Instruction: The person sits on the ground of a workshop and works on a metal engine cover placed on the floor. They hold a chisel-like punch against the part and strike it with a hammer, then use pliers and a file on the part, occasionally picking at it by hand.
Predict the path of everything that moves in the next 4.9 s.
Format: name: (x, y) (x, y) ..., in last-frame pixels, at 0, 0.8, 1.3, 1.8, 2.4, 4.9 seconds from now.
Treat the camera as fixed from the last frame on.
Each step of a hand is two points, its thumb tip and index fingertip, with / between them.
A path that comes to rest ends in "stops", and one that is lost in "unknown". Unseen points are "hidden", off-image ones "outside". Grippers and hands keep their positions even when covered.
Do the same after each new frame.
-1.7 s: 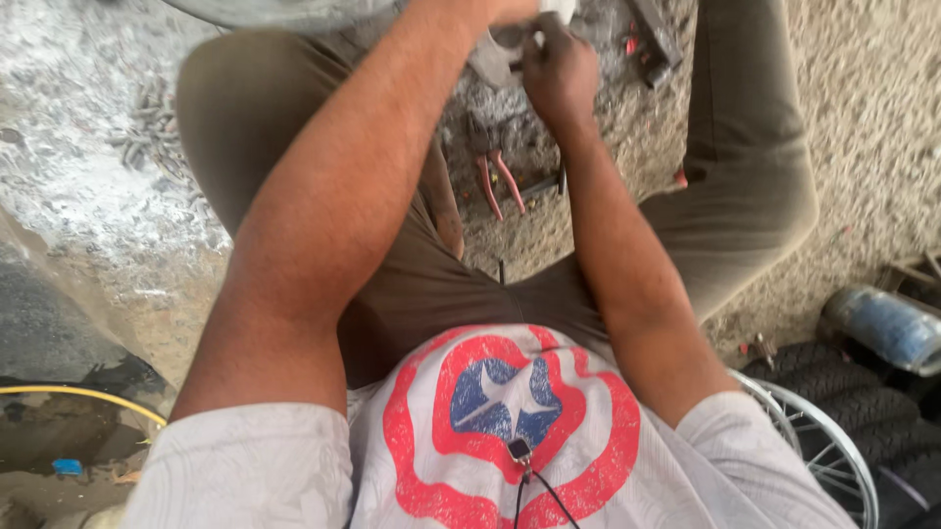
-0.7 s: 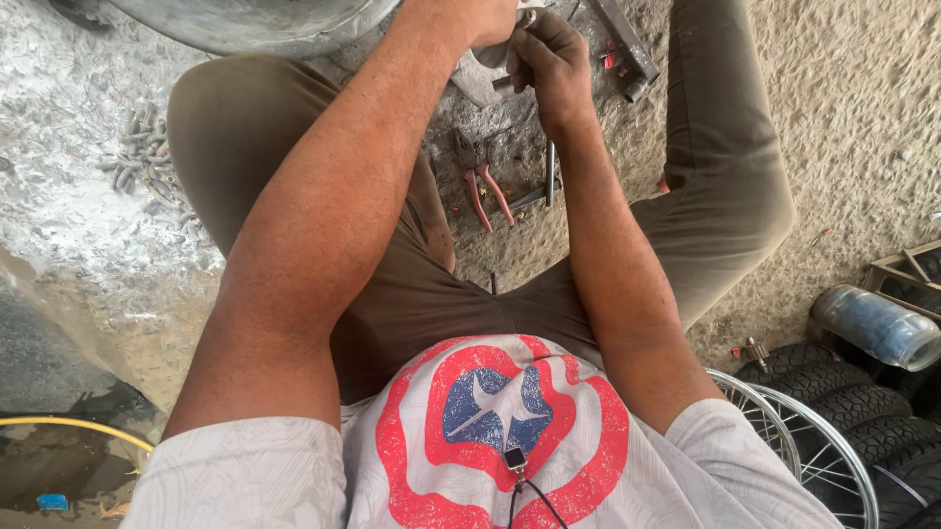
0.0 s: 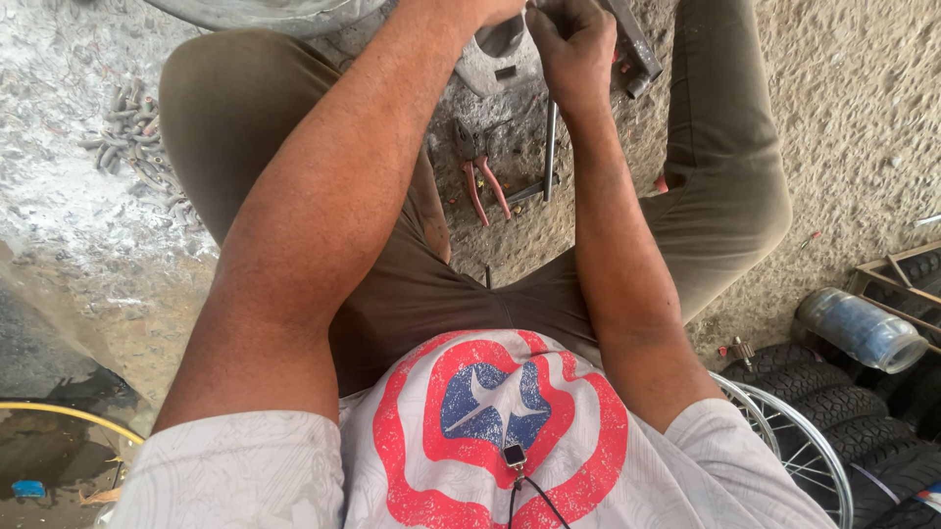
small curved metal piece: (526, 7) (520, 28) (529, 34) (519, 37) hidden hidden
right hand: (526, 9)/(534, 9) (521, 19)/(534, 15) (513, 29)/(527, 28) (515, 33)/(528, 31) (532, 7)/(536, 12) unknown

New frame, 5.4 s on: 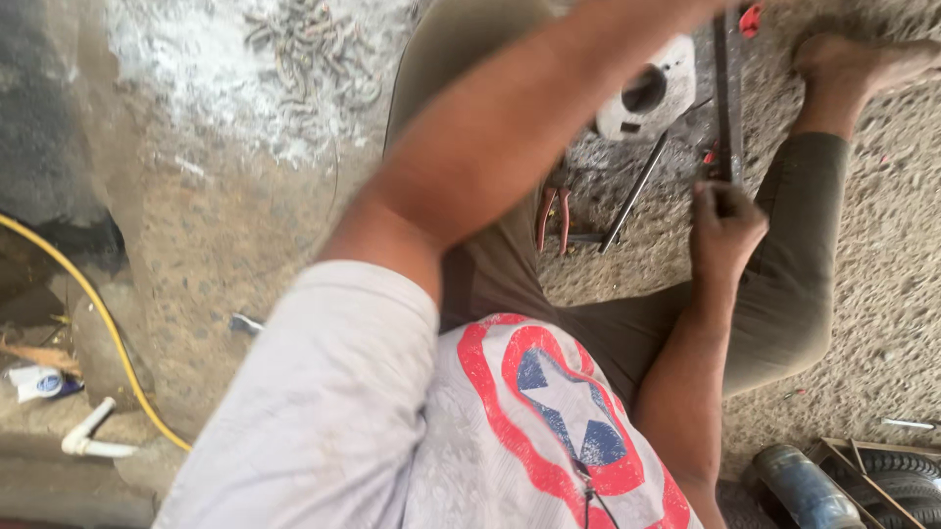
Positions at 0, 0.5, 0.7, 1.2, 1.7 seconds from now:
right hand: (709, 183)/(705, 184) (690, 155)/(690, 158) (681, 152)/(681, 159) (665, 162)/(667, 167) (664, 158)/(665, 166)

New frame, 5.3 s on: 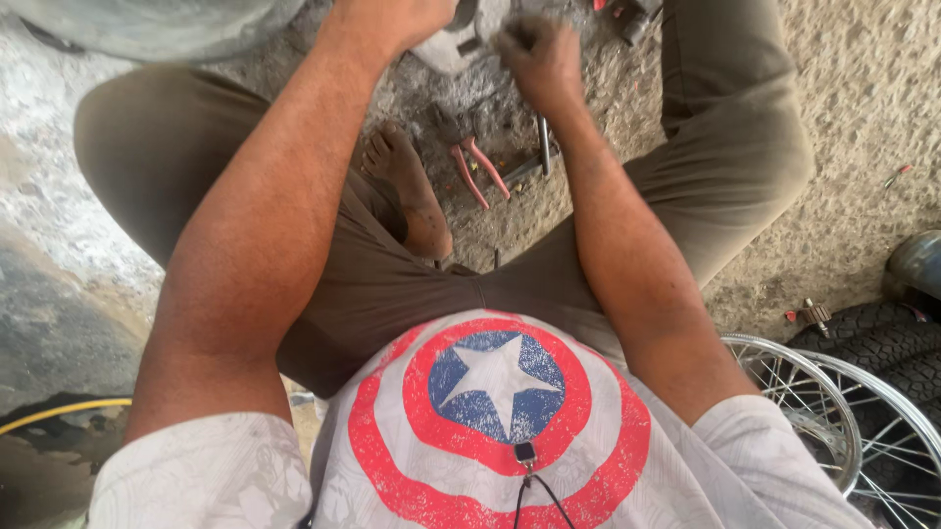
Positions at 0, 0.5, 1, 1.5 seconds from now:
left hand: (445, 3)/(433, 4) (476, 21)/(467, 0) outside/(454, 9) (464, 2)/(451, 24)
right hand: (495, 21)/(498, 33) outside/(519, 6) outside/(517, 11) (513, 17)/(505, 31)

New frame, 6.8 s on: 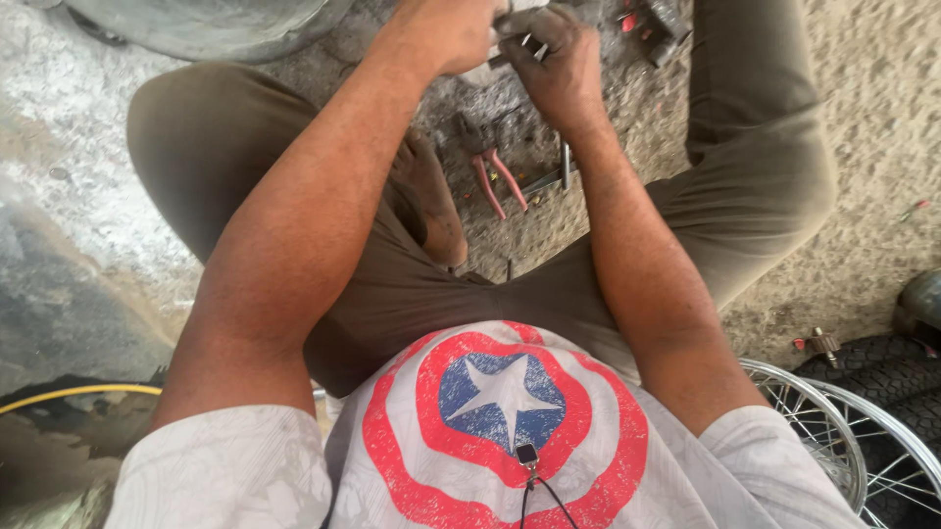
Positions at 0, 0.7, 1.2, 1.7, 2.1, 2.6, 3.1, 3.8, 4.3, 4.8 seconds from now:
steel-handled hammer: (565, 159) (565, 159) (565, 159) (565, 159) (565, 159) (565, 159) (565, 159) (557, 104) (554, 79) (567, 40)
small curved metal piece: (518, 35) (518, 13) outside (490, 42) (517, 13) (511, 13) (506, 13) outside outside outside
right hand: (507, 48)/(510, 33) (527, 26)/(535, 19) (543, 16)/(551, 15) unknown

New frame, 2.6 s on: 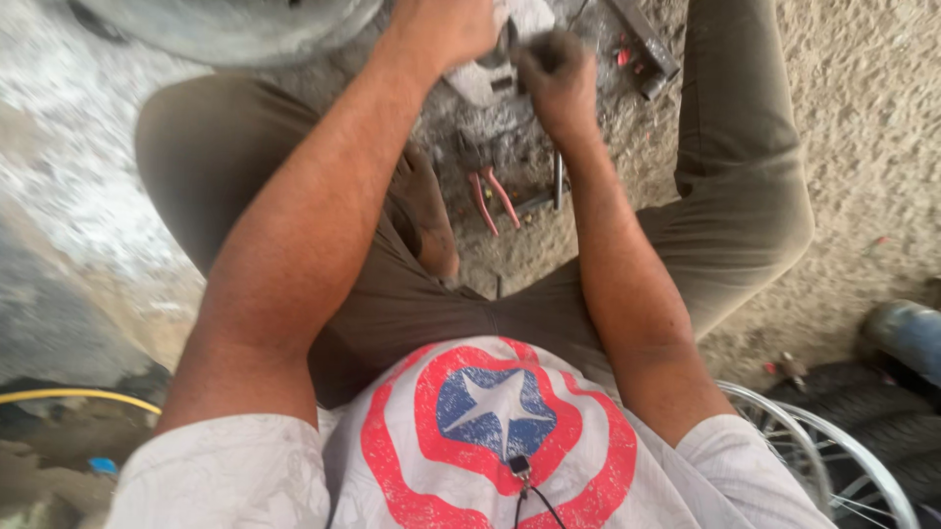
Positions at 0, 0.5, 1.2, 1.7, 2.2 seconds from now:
steel-handled hammer: (559, 173) (559, 173) (554, 125) (551, 103) (566, 67)
small curved metal piece: (517, 38) (512, 38) (525, 11) outside outside
left hand: (483, 21)/(478, 5) (510, 6)/(495, 7) (511, 2)/outside outside outside
right hand: (516, 54)/(518, 54) (523, 50)/(533, 45) (533, 34)/(556, 35) (533, 108)/(559, 99) (550, 62)/(563, 79)

